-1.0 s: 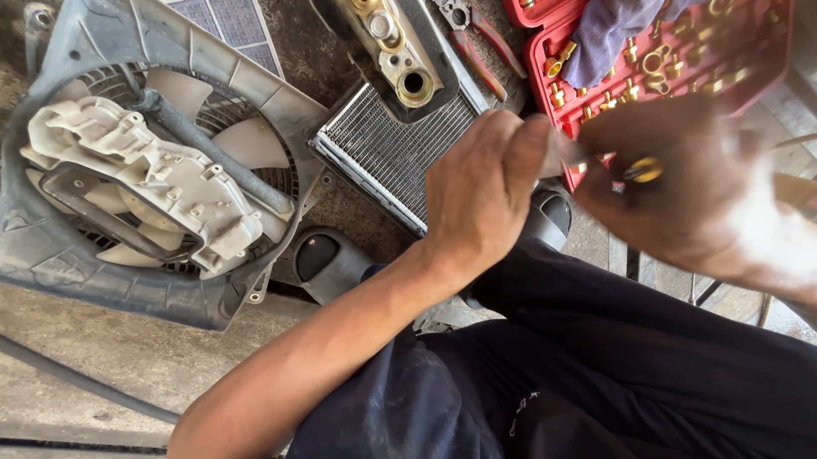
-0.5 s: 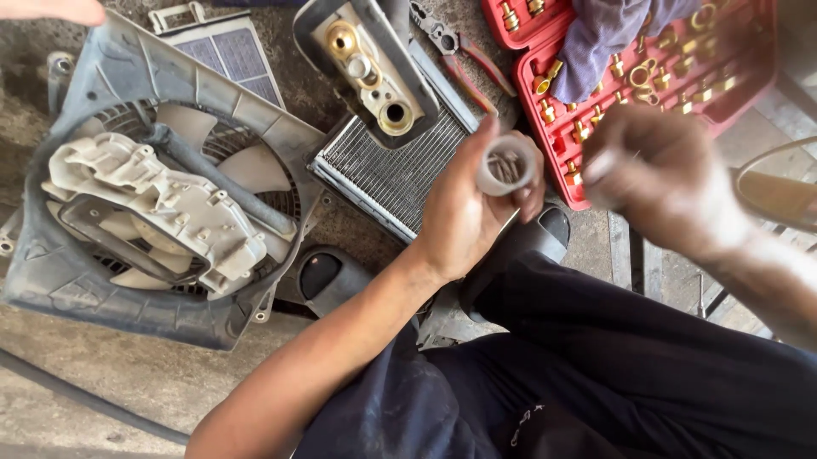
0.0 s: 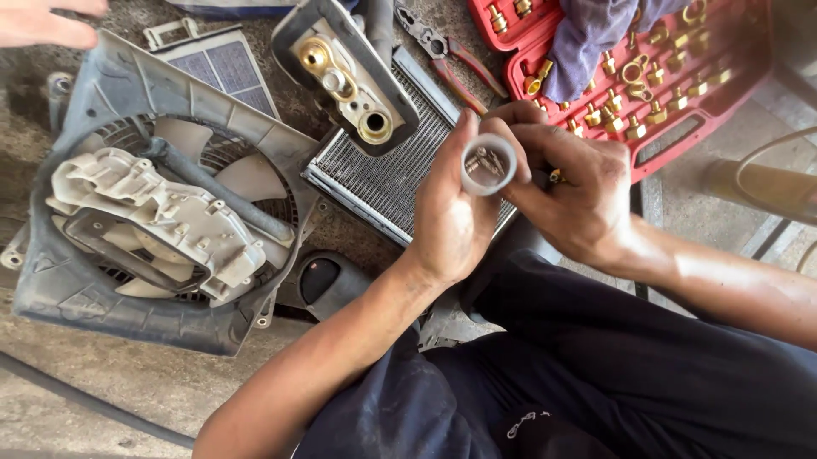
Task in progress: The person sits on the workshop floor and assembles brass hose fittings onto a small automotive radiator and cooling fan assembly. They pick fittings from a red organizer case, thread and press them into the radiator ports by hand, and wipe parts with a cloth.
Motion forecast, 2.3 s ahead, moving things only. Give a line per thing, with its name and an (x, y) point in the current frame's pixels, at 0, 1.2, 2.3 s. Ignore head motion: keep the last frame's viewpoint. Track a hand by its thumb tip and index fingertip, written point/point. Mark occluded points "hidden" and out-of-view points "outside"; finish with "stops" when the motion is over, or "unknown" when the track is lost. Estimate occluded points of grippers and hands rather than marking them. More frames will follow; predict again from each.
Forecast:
small translucent plastic container: (488, 164) (485, 180) (508, 168)
small yellow-handled tool: (557, 176) (604, 188) hidden
left hand: (456, 116)/(508, 183) (452, 132)/(505, 179) (502, 151)/(520, 126)
right hand: (494, 173)/(505, 131) (544, 182)/(556, 159) (509, 187)/(513, 134)

